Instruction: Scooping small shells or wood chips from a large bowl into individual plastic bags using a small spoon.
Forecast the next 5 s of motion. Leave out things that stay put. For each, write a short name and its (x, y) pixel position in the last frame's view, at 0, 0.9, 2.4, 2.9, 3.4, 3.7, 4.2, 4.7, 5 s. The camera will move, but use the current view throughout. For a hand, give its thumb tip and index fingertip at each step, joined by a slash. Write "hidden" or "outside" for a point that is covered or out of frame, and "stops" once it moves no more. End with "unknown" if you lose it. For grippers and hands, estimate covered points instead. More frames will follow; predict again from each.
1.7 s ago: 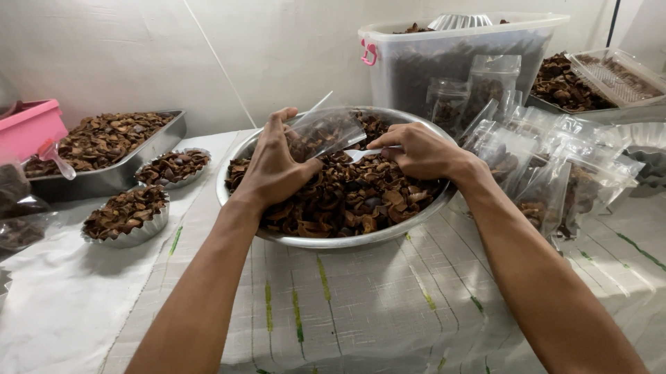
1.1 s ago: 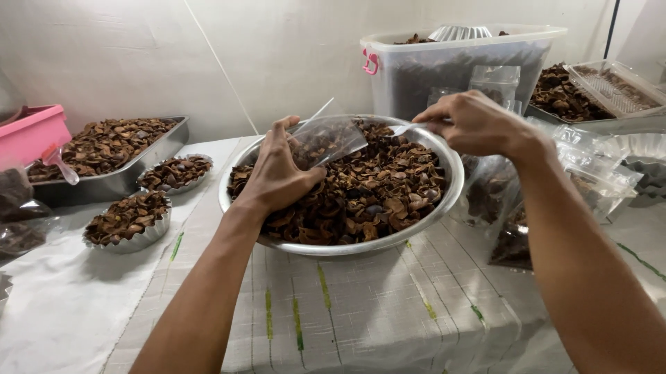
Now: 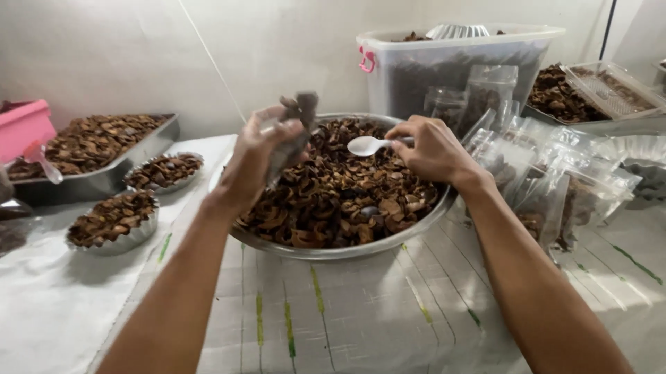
clear plastic bag of brown shells: (292, 130) (301, 136) stops
small white plastic spoon: (377, 144) (376, 152) (370, 181) (363, 182) (359, 180) (361, 196) (360, 188) stops
left hand: (299, 122)/(291, 115) (329, 163)/(311, 147) (326, 155)/(302, 145) (326, 157)/(303, 145) (328, 159)/(304, 142) (325, 157)/(301, 143) (329, 165)/(306, 146) (333, 163)/(308, 146) (330, 157)/(308, 142)
right hand: (392, 146)/(388, 144) (389, 152)/(388, 152) (379, 173)/(372, 175) (372, 178)/(367, 177) (370, 174)/(365, 174) (368, 186)/(362, 183) stops

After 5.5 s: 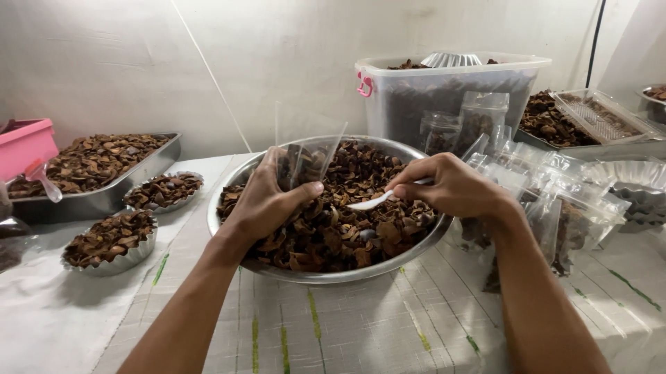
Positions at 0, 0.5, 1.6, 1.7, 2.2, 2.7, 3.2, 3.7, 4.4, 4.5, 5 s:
small white plastic spoon: (378, 202) (358, 218) (356, 208) (357, 211) (354, 211) (354, 215) (339, 219) (385, 178) (352, 127) (364, 123) (369, 169)
left hand: (325, 188)/(305, 173) (327, 188)/(306, 170) (326, 185)/(298, 169) (325, 187)/(297, 168) (321, 188)/(299, 167) (320, 187)/(301, 165) (320, 187)/(300, 166) (324, 190)/(301, 166) (325, 199)/(309, 162) (323, 201)/(306, 159) (325, 193)/(308, 174)
right hand: (392, 196)/(386, 197) (368, 211)/(365, 211) (366, 205)/(364, 204) (364, 208)/(363, 208) (365, 205)/(364, 207) (367, 203)/(361, 209) (348, 214)/(341, 214) (400, 174)/(398, 178) (359, 137)/(358, 119) (376, 124)/(371, 117) (381, 168)/(381, 168)

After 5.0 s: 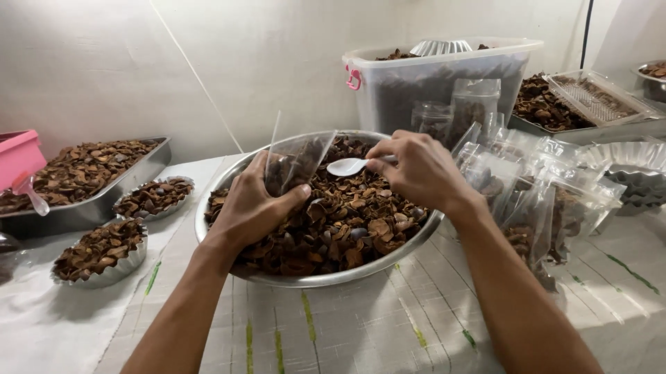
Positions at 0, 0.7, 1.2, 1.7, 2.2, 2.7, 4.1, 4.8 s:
clear plastic bag of brown shells: (295, 163) (266, 158) (289, 169) (286, 164) (285, 160) (284, 160) (281, 160) (298, 163)
small white plastic spoon: (357, 165) (348, 175) (335, 163) (336, 170) (336, 174) (338, 165) (336, 206) (385, 113)
left hand: (312, 192)/(296, 173) (295, 161)/(274, 154) (315, 194)/(298, 166) (312, 185)/(283, 162) (310, 190)/(288, 159) (313, 186)/(290, 154) (311, 183)/(282, 156) (307, 194)/(286, 161)
right hand: (369, 164)/(370, 163) (360, 176)/(359, 170) (354, 166)/(347, 158) (356, 171)/(350, 168) (353, 173)/(347, 168) (356, 167)/(349, 160) (350, 200)/(349, 201) (408, 115)/(400, 107)

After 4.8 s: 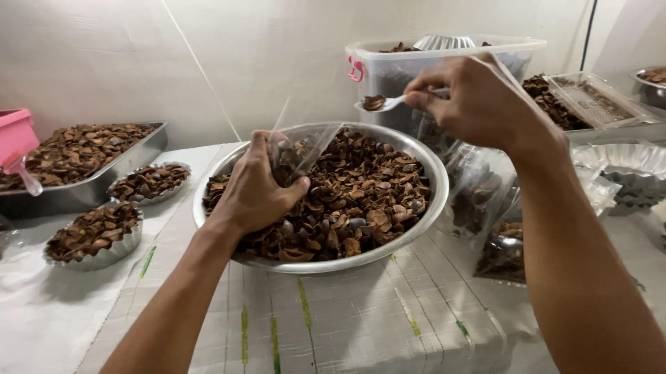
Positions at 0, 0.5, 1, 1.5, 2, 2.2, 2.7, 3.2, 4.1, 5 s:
small white plastic spoon: (389, 103) (359, 96) (350, 183) (348, 195) (347, 198) (347, 194) (350, 183) (345, 191) (348, 189) (384, 110)
right hand: (413, 105)/(405, 97) (378, 101)/(375, 89) (363, 175)/(361, 177) (364, 183)/(366, 188) (359, 187)/(361, 190) (360, 183)/(364, 188) (366, 177)/(371, 179) (362, 180)/(369, 184) (364, 180)/(368, 185) (406, 97)/(410, 106)

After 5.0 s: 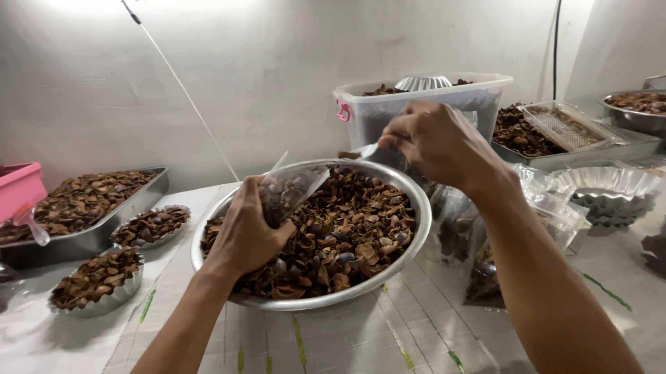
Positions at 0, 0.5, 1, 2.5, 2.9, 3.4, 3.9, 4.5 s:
clear plastic bag of brown shells: (288, 193) (286, 193) (284, 191) (284, 191) (283, 192) (283, 190) (280, 188) (257, 181)
small white plastic spoon: (365, 152) (362, 156) (340, 213) (330, 218) (328, 210) (351, 174) (320, 140) (330, 212)
left hand: (292, 224)/(274, 188) (292, 222)/(274, 188) (292, 220)/(272, 189) (296, 220)/(274, 188) (294, 220)/(273, 189) (286, 223)/(268, 189) (286, 219)/(266, 190) (280, 195)/(255, 177)
right hand: (383, 140)/(388, 147) (374, 155)/(382, 157) (354, 206)/(357, 210) (341, 216)/(342, 219) (343, 203)/(344, 210) (370, 168)/(370, 180) (335, 148)/(340, 146) (343, 208)/(348, 209)

